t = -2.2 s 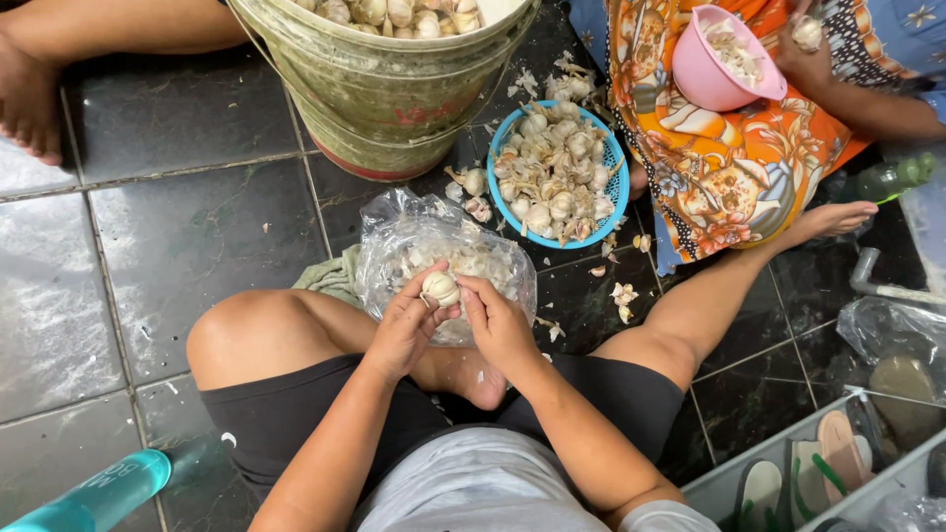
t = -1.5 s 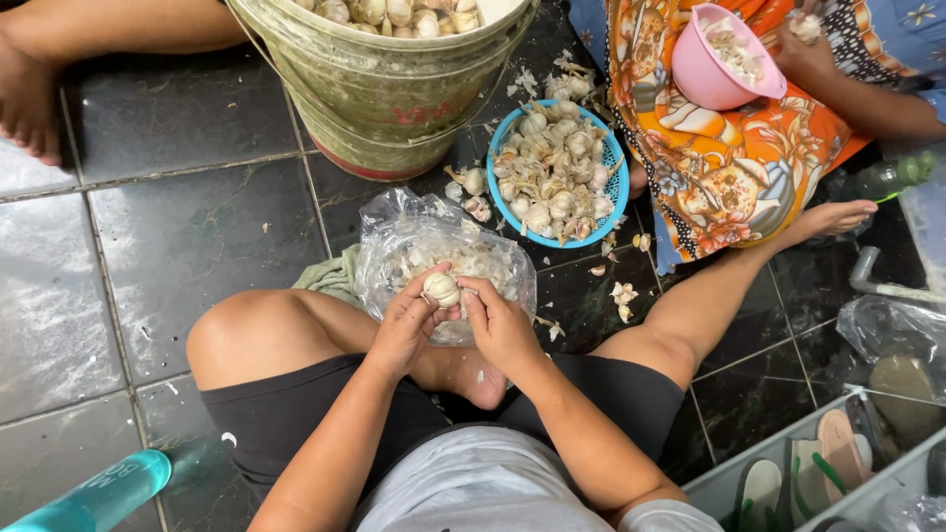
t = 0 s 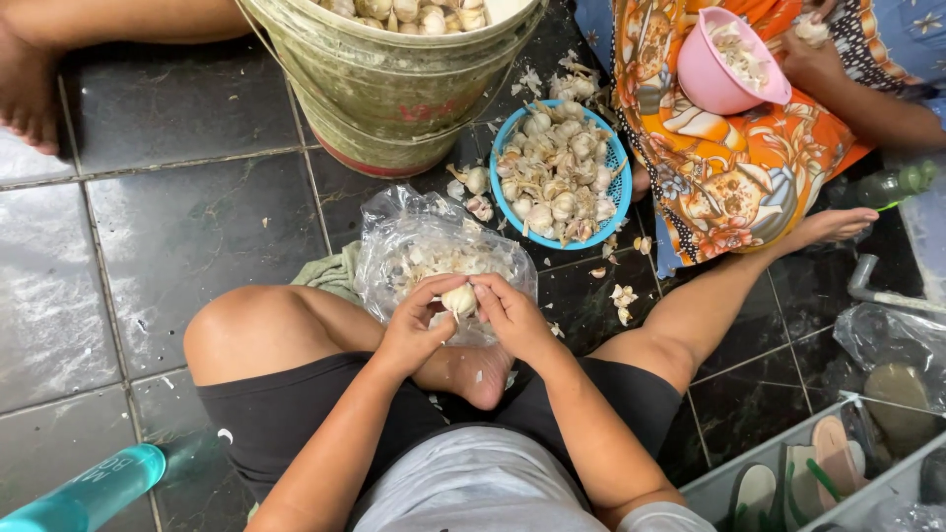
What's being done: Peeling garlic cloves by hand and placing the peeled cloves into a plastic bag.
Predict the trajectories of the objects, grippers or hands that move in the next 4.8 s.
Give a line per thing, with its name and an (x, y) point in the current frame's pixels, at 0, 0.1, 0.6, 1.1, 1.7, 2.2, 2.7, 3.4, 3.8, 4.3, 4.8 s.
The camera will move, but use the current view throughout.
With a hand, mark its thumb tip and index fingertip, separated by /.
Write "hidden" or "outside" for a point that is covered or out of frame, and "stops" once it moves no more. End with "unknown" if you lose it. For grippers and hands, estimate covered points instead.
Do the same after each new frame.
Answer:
garlic bulb: (458, 300) (459, 298) (465, 302) (463, 301) (465, 305) (467, 302) (464, 300) (414, 14) hidden hidden hidden
left hand: (459, 318)/(464, 279) (457, 318)/(448, 261) (464, 322)/(449, 261) (466, 322)/(454, 266) (469, 327)/(453, 262) (466, 326)/(444, 255) (471, 319)/(458, 271) (419, 40)/outside outside (436, 280)/(437, 255) (454, 302)/(464, 283)
right hand: (480, 290)/(462, 280) (489, 282)/(472, 271) (486, 291)/(480, 293) (488, 291)/(475, 279) (493, 293)/(481, 277) (490, 303)/(472, 286) (501, 288)/(487, 267) (491, 289)/(497, 255) (578, 196)/(582, 182) (555, 209)/(570, 189) (590, 201)/(599, 184)

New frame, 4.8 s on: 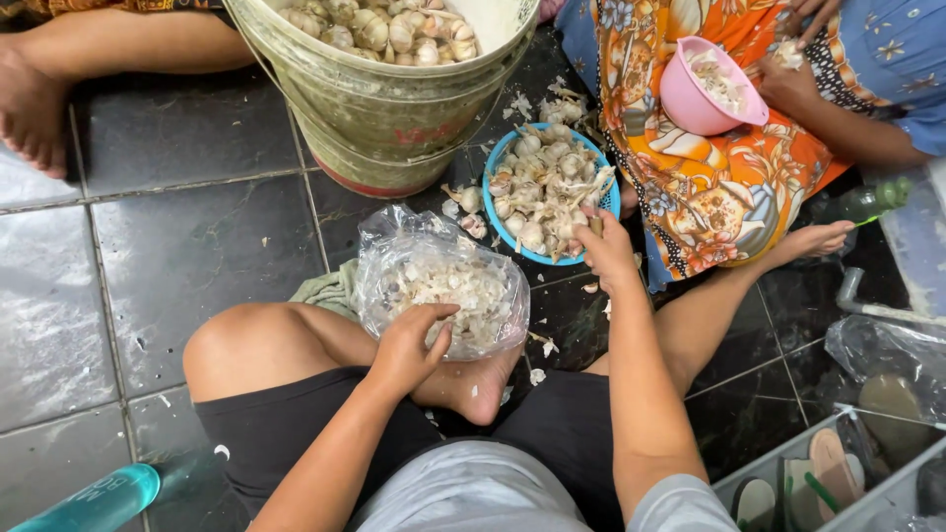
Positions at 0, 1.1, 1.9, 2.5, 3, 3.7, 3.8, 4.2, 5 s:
garlic bulb: (585, 225) (449, 305) (427, 322) (434, 319) (442, 326) (440, 329) (441, 331) (446, 332) (446, 322)
left hand: (448, 328)/(457, 310) (454, 309)/(448, 278) (413, 305)/(428, 303) (449, 334)/(434, 294) (457, 351)/(441, 304) (454, 351)/(429, 282) (452, 351)/(424, 280) (455, 351)/(425, 279) (444, 330)/(436, 302)
right hand: (578, 229)/(586, 212) (460, 303)/(462, 305) (472, 298)/(487, 278) (486, 311)/(474, 289) (475, 323)/(461, 302) (462, 344)/(453, 315) (463, 341)/(450, 316) (482, 321)/(467, 303) (476, 317)/(468, 292)

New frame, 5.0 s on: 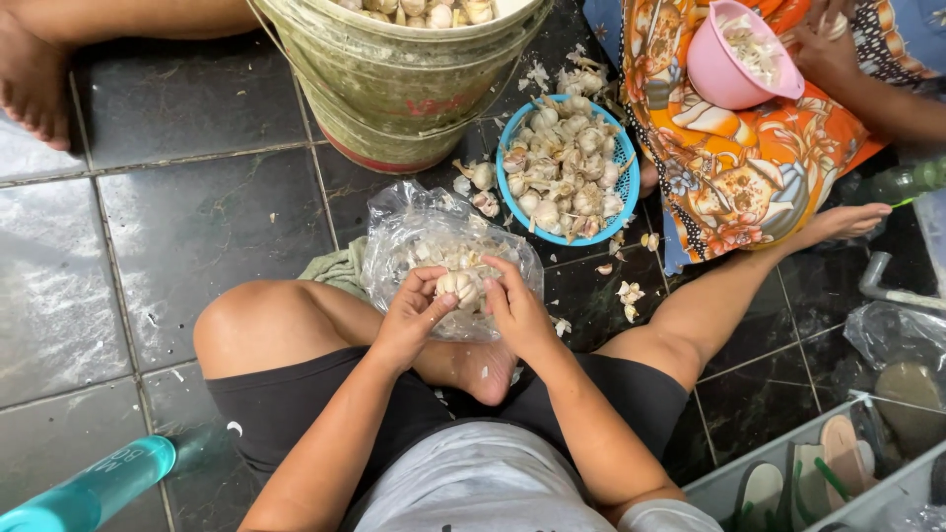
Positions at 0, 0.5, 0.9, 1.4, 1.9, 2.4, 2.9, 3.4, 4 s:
right hand: (490, 285)/(481, 259) (488, 286)/(477, 272) (483, 286)/(466, 274) (474, 295)/(466, 270) (467, 303)/(461, 277) (482, 293)/(473, 269) (478, 292)/(463, 274) (486, 286)/(475, 272) (484, 284)/(480, 259)

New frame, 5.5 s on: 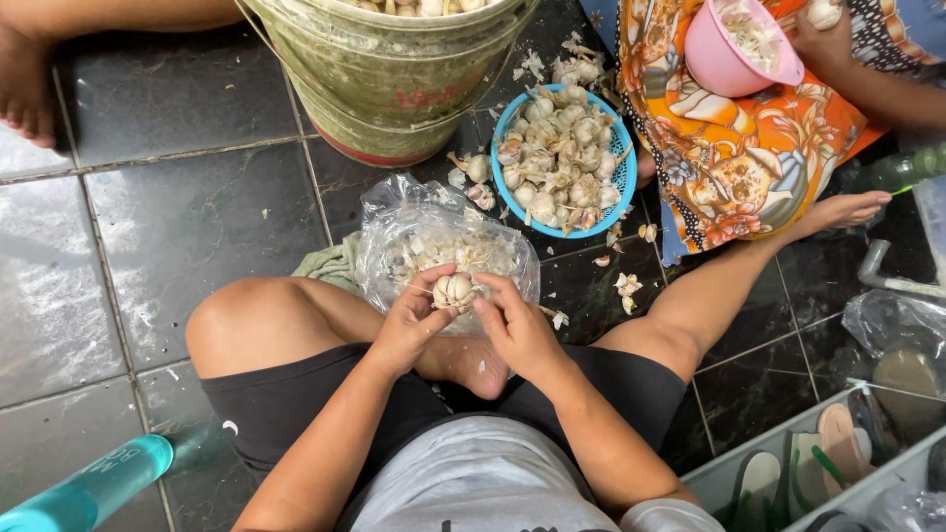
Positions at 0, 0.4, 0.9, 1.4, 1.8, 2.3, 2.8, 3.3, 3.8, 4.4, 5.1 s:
left hand: (458, 317)/(453, 267) (460, 317)/(453, 271) (460, 320)/(461, 277) (450, 324)/(454, 265) (449, 317)/(452, 265) (448, 317)/(451, 268) (449, 322)/(456, 275) (449, 324)/(461, 279) (448, 327)/(465, 284) (450, 327)/(463, 277) (454, 310)/(447, 268)
right hand: (480, 305)/(473, 279) (472, 309)/(468, 277) (477, 308)/(475, 279) (487, 291)/(474, 283) (468, 314)/(462, 291) (466, 317)/(463, 292) (473, 317)/(469, 290) (480, 322)/(476, 290) (485, 324)/(479, 291) (483, 315)/(476, 286) (464, 314)/(471, 272)

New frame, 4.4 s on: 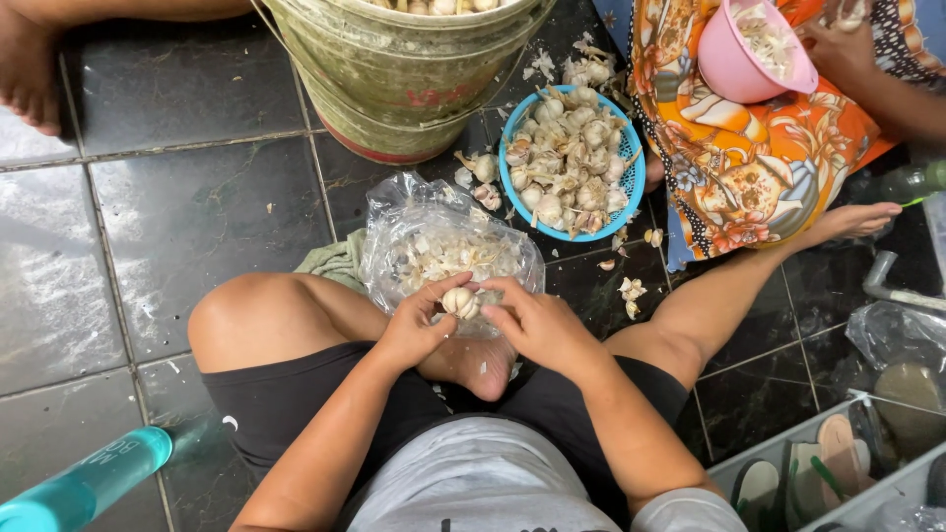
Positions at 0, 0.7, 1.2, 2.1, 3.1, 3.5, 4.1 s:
garlic bulb: (460, 303) (454, 287) (451, 289) (445, 287) (453, 293) stops
left hand: (454, 325)/(468, 275) (458, 308)/(452, 266) (458, 307)/(450, 263) (442, 290)/(448, 259) (469, 318)/(438, 251) (470, 317)/(443, 254) (471, 324)/(454, 264)
right hand: (488, 313)/(481, 284) (468, 313)/(476, 270) (481, 296)/(474, 257) (465, 307)/(452, 279) (475, 314)/(468, 287) (474, 302)/(461, 293) (470, 293)/(466, 270)

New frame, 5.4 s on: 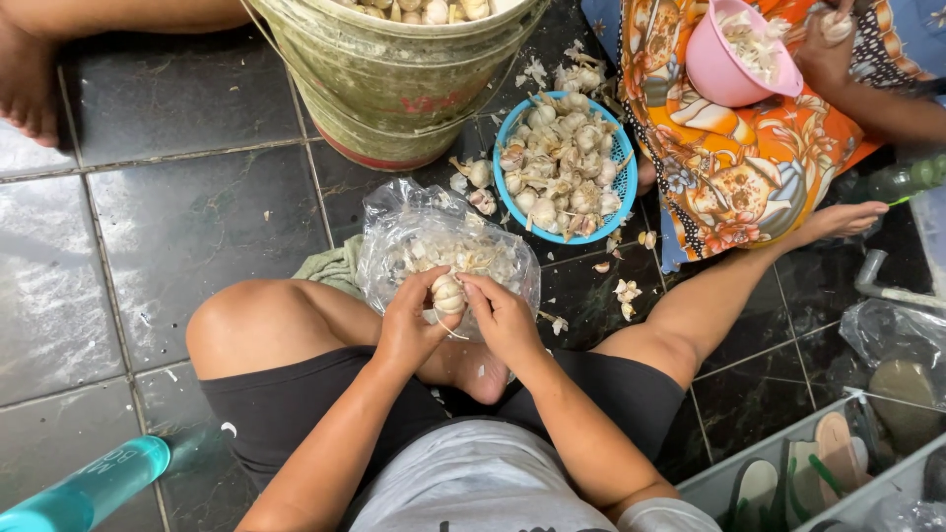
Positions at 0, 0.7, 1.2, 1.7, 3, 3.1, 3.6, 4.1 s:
garlic bulb: (448, 294) (457, 292) (454, 294) (456, 293) (387, 187) (362, 104) hidden hidden
left hand: (462, 310)/(447, 268) (458, 310)/(453, 268) (465, 310)/(452, 269) (479, 316)/(459, 266) (417, 198)/(380, 140) (410, 118)/(345, 40) (400, 97)/(365, 41) (440, 268)/(446, 250)
right hand: (467, 290)/(453, 279) (487, 288)/(474, 274) (474, 298)/(468, 270) (479, 293)/(473, 266) (483, 280)/(487, 256) (484, 280)/(489, 254) (585, 214)/(593, 201) (569, 198)/(590, 182)

